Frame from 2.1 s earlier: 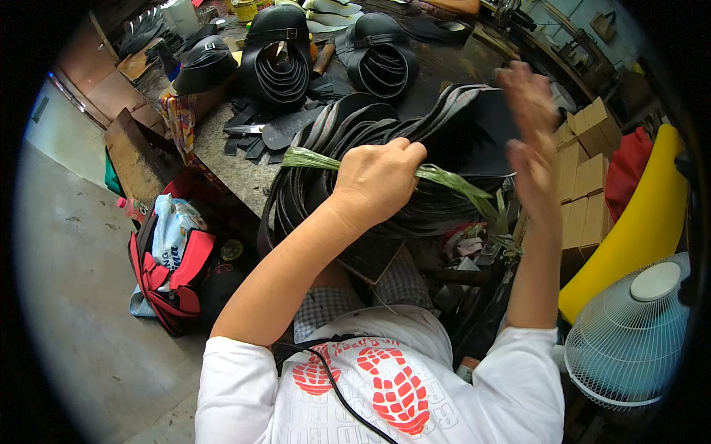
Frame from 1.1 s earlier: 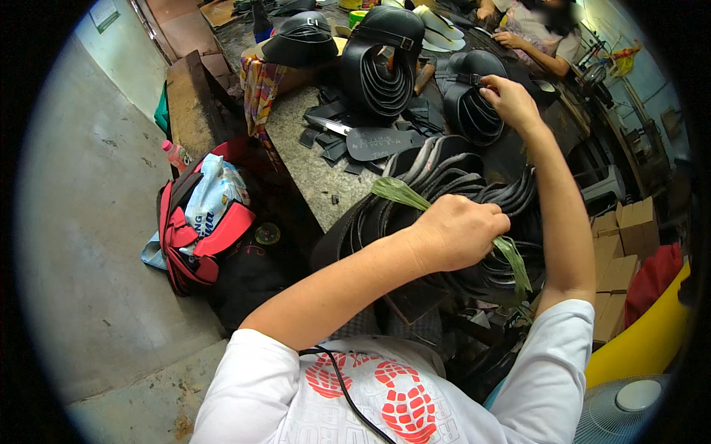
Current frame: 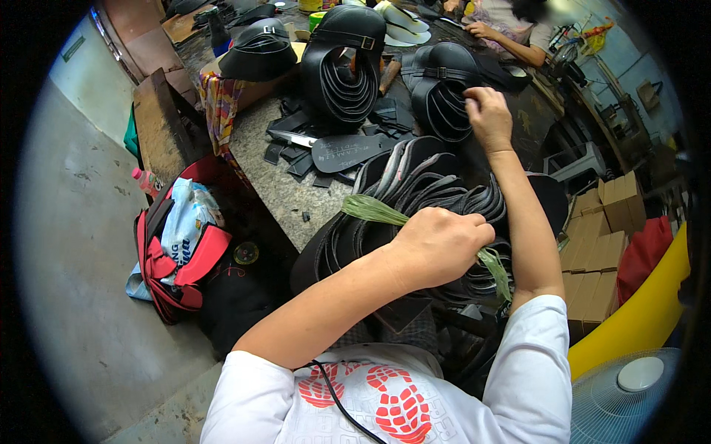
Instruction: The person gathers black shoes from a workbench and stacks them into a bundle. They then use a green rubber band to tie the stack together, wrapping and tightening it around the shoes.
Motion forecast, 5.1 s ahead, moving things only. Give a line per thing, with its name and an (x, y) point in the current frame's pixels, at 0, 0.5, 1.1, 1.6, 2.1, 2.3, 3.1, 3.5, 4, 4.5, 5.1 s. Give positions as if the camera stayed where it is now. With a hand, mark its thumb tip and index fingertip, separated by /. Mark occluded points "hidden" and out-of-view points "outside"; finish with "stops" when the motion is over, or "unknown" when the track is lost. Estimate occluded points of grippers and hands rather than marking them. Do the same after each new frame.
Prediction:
black buckled shoe upper: hidden (442, 86) (508, 100) hidden hidden hidden hidden hidden hidden hidden hidden
black buckled shoe upper: hidden hidden hidden (465, 101) (546, 90) (546, 91) (508, 116) (508, 116) hidden hidden hidden
black buckled shoe upper: hidden hidden hidden hidden hidden hidden hidden hidden hidden (445, 93) (485, 83)
right hand: (467, 99)/(468, 92) (452, 128)/(448, 91) (518, 92)/(527, 89) (479, 149)/(480, 133) (565, 90)/(566, 89) (524, 106)/(533, 103) (465, 137)/(480, 122) (516, 89)/(511, 89) (477, 111)/(482, 98) (465, 133)/(465, 121) (507, 84)/(504, 77)

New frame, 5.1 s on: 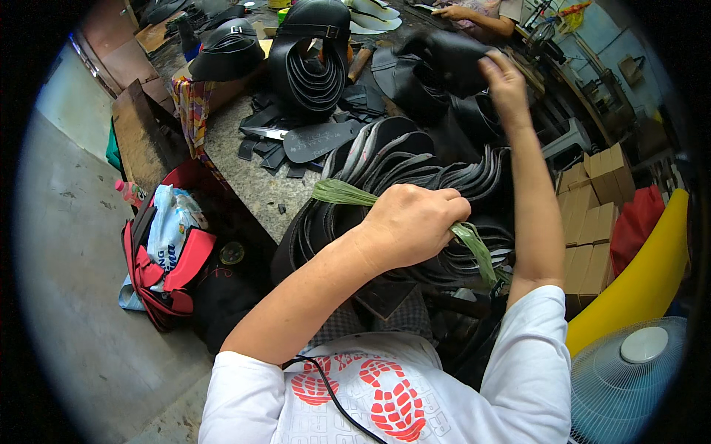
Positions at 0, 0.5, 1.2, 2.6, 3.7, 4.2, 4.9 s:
black buckled shoe upper: (455, 61) (477, 109) (473, 107) hidden hidden hidden hidden
right hand: (478, 60)/(474, 54) (494, 113)/(493, 104) (480, 119)/(482, 108) (496, 49)/(495, 44) (531, 46)/(536, 49) (493, 128)/(502, 117) (468, 121)/(480, 102)

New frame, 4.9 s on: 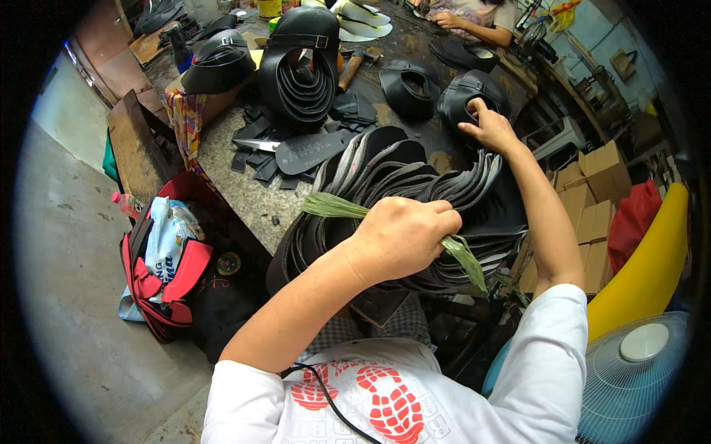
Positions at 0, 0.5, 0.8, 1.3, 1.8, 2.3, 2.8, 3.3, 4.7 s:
green plastic tying strip: (362, 212) (363, 212) (364, 214) (362, 213) (361, 206) (322, 190) stops
large bundle of black shoe uppers: (391, 211) (389, 210) (388, 209) (392, 209) (384, 213) (368, 221) (375, 225) stops
black buckled shoe upper: (409, 88) (406, 84) (401, 91) (446, 49) (437, 70) (393, 215) (442, 230) (468, 239) (495, 213)
black buckled shoe upper: hidden hidden hidden (402, 99) (433, 75) (382, 202) (377, 174) (378, 195) (391, 196)
left hand: (438, 242)/(445, 231) (438, 242)/(446, 229) (439, 245)/(446, 231) (439, 242)/(444, 231) (438, 231)/(445, 221) (433, 209)/(444, 196) (438, 202)/(449, 186) (436, 205)/(446, 190) (436, 208)/(448, 188)
right hand: (460, 126)/(471, 106) (405, 118)/(411, 96) (427, 94)/(425, 83) (477, 59)/(471, 50) (470, 63)/(464, 57) (483, 303)/(478, 294) (489, 321)/(493, 311) (511, 324)/(530, 300) (532, 300)/(545, 278)

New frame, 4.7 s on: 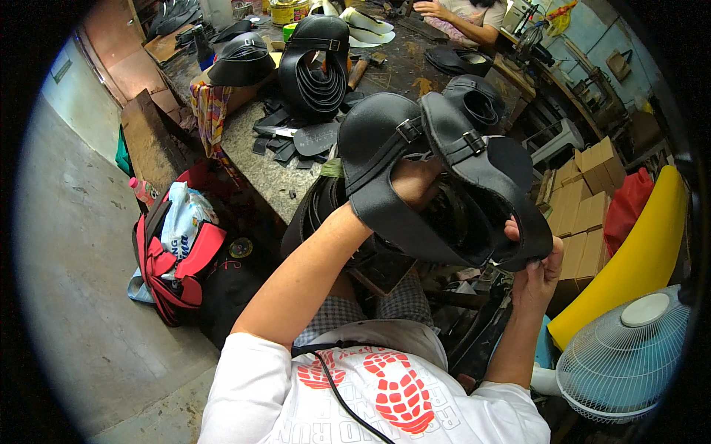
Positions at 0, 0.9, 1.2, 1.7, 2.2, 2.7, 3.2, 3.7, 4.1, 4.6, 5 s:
green plastic tying strip: (332, 169) (332, 172) (334, 168) (332, 170) (367, 178) stops
large bundle of black shoe uppers: (383, 200) (383, 202) (382, 200) (383, 196) (397, 185) stops
black buckled shoe upper: (483, 178) (466, 196) (510, 164) (412, 177) (413, 35) (402, 87) (402, 87) (402, 87) (402, 87) hidden hidden
black buckled shoe upper: (394, 172) (383, 175) (401, 175) (405, 165) (414, 38) (403, 94) hidden hidden hidden hidden hidden
left hand: (434, 183)/(444, 166) (440, 190)/(458, 170) (427, 188)/(440, 171) (429, 188)/(443, 168) (438, 191)/(451, 176) (433, 198)/(453, 180) (437, 198)/(452, 182) (438, 197)/(451, 181) (441, 196)/(451, 181) (441, 196)/(451, 183) (435, 201)/(454, 184)
right hand: (526, 261)/(537, 241) (532, 267)/(546, 248) (561, 272)/(550, 247) (467, 273)/(470, 247) (430, 47)/(436, 35) (451, 105)/(464, 94) (481, 110)/(484, 98) (486, 103)/(489, 89) (481, 79)/(486, 75) (411, 108)/(410, 96) (461, 125)/(467, 115)

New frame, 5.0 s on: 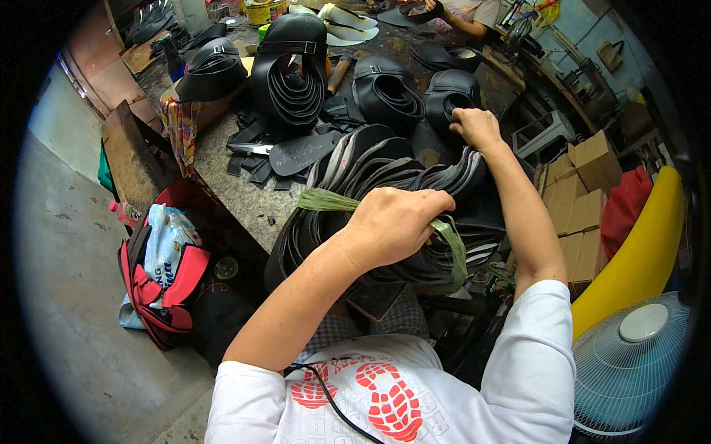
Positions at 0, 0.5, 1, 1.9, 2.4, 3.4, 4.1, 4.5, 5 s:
right hand: (452, 127)/(458, 116) (465, 106)/(468, 93) (481, 88)/(483, 79) (410, 103)/(409, 82) (431, 112)/(441, 93) (449, 129)/(449, 101) (460, 103)/(459, 79) (436, 143)/(417, 119) (416, 145)/(392, 94)

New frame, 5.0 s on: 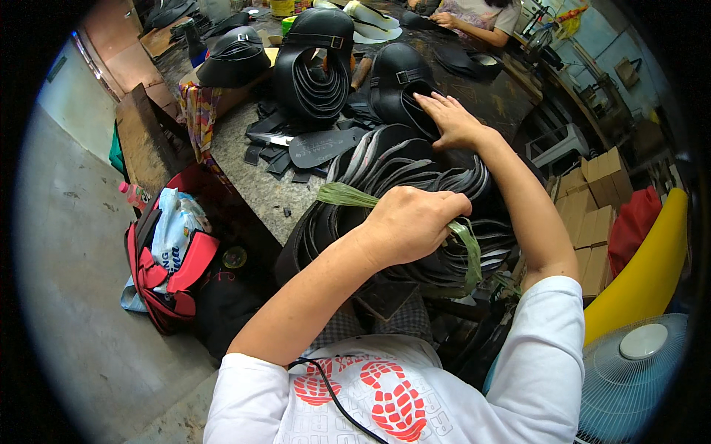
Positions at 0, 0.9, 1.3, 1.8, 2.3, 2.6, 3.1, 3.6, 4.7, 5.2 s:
green plastic tying strip: (372, 201) (445, 204) (446, 194) (443, 193) (438, 207) (430, 215) (425, 210) (421, 206) (435, 213) (452, 217)
large bundle of black shoe uppers: (398, 205) (408, 207) (405, 209) (401, 214) (404, 213) (402, 208) (401, 209) (402, 207) (415, 205) (415, 204)
nested stack of black buckled shoe uppers: (402, 89) (532, 121) (445, 139) (461, 156) (469, 145) (466, 112) (464, 109) (457, 104) (590, 74) (533, 153)
left hand: (442, 225)/(462, 208) (439, 201)/(450, 133) (436, 193)/(432, 129) (432, 191)/(456, 151) (427, 201)/(464, 165) (419, 210)/(456, 166) (417, 207)/(449, 167) (419, 203)/(444, 164) (441, 205)/(456, 177) (443, 208)/(464, 183)
right hand: (435, 148)/(414, 95) (530, 138)/(510, 106) (433, 162)/(452, 134) (534, 156)/(535, 142) (522, 125)/(489, 138) (530, 143)/(501, 137) (508, 169)/(488, 164) (505, 140)/(467, 151) (594, 155)/(616, 121) (526, 197)/(525, 194)

